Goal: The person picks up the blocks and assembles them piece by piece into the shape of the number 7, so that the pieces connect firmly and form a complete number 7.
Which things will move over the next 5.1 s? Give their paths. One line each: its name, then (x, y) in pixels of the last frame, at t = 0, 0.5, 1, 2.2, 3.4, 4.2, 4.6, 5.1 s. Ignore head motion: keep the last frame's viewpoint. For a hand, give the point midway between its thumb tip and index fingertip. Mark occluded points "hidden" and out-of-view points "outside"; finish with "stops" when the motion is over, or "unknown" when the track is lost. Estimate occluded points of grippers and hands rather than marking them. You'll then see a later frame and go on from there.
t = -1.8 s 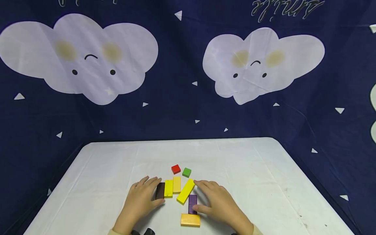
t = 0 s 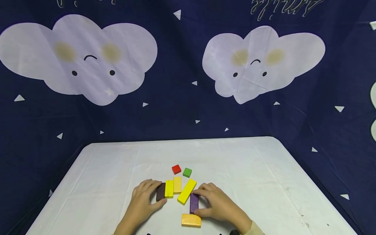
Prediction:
purple wooden block: (194, 204) (195, 202) (195, 203) (212, 205) (216, 209) stops
right hand: (193, 204) (193, 203) (193, 204) (211, 206) (215, 212) stops

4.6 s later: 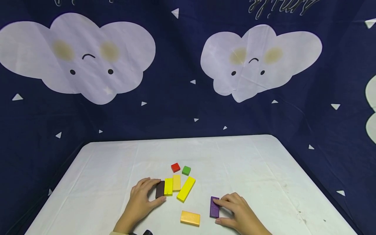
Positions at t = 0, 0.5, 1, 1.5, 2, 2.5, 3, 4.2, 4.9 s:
dark brown wooden block: (160, 189) (161, 189) (161, 185) (171, 183) (186, 181) (199, 178) (207, 180) (213, 184) (214, 184)
left hand: (164, 189) (164, 189) (164, 185) (174, 182) (190, 181) (202, 177) (211, 180) (216, 185) (217, 185)

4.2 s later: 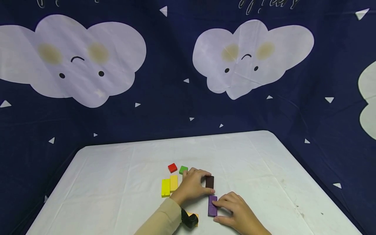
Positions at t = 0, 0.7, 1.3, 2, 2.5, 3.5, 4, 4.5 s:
left hand: (213, 183) (214, 184) (214, 183) (214, 186) (213, 187) (214, 186) (212, 185) (195, 183)
right hand: (213, 212) (214, 213) (214, 213) (214, 214) (214, 214) (214, 214) (216, 210) (218, 203)

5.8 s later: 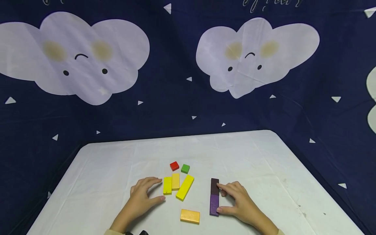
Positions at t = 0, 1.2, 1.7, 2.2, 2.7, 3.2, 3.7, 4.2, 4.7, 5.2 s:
short yellow wooden block: (167, 185) (168, 185) (166, 185) (166, 181) (177, 173) (193, 169) (204, 166) (210, 166) (212, 168) (214, 170)
left hand: (165, 189) (168, 186) (167, 186) (167, 181) (178, 174) (193, 169) (204, 167) (211, 167) (212, 168) (214, 170)

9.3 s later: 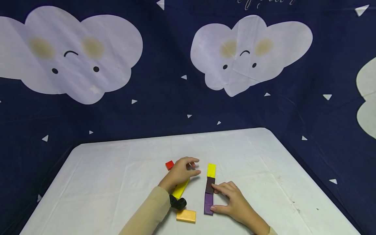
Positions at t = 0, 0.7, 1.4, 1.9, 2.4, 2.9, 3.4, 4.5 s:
long yellow wooden block: (181, 189) (181, 189) (181, 189) (179, 188) (181, 187) (181, 187) (181, 186) (195, 163)
left hand: (201, 167) (193, 170) (185, 187) (184, 188) (184, 189) (184, 188) (185, 187) (199, 163)

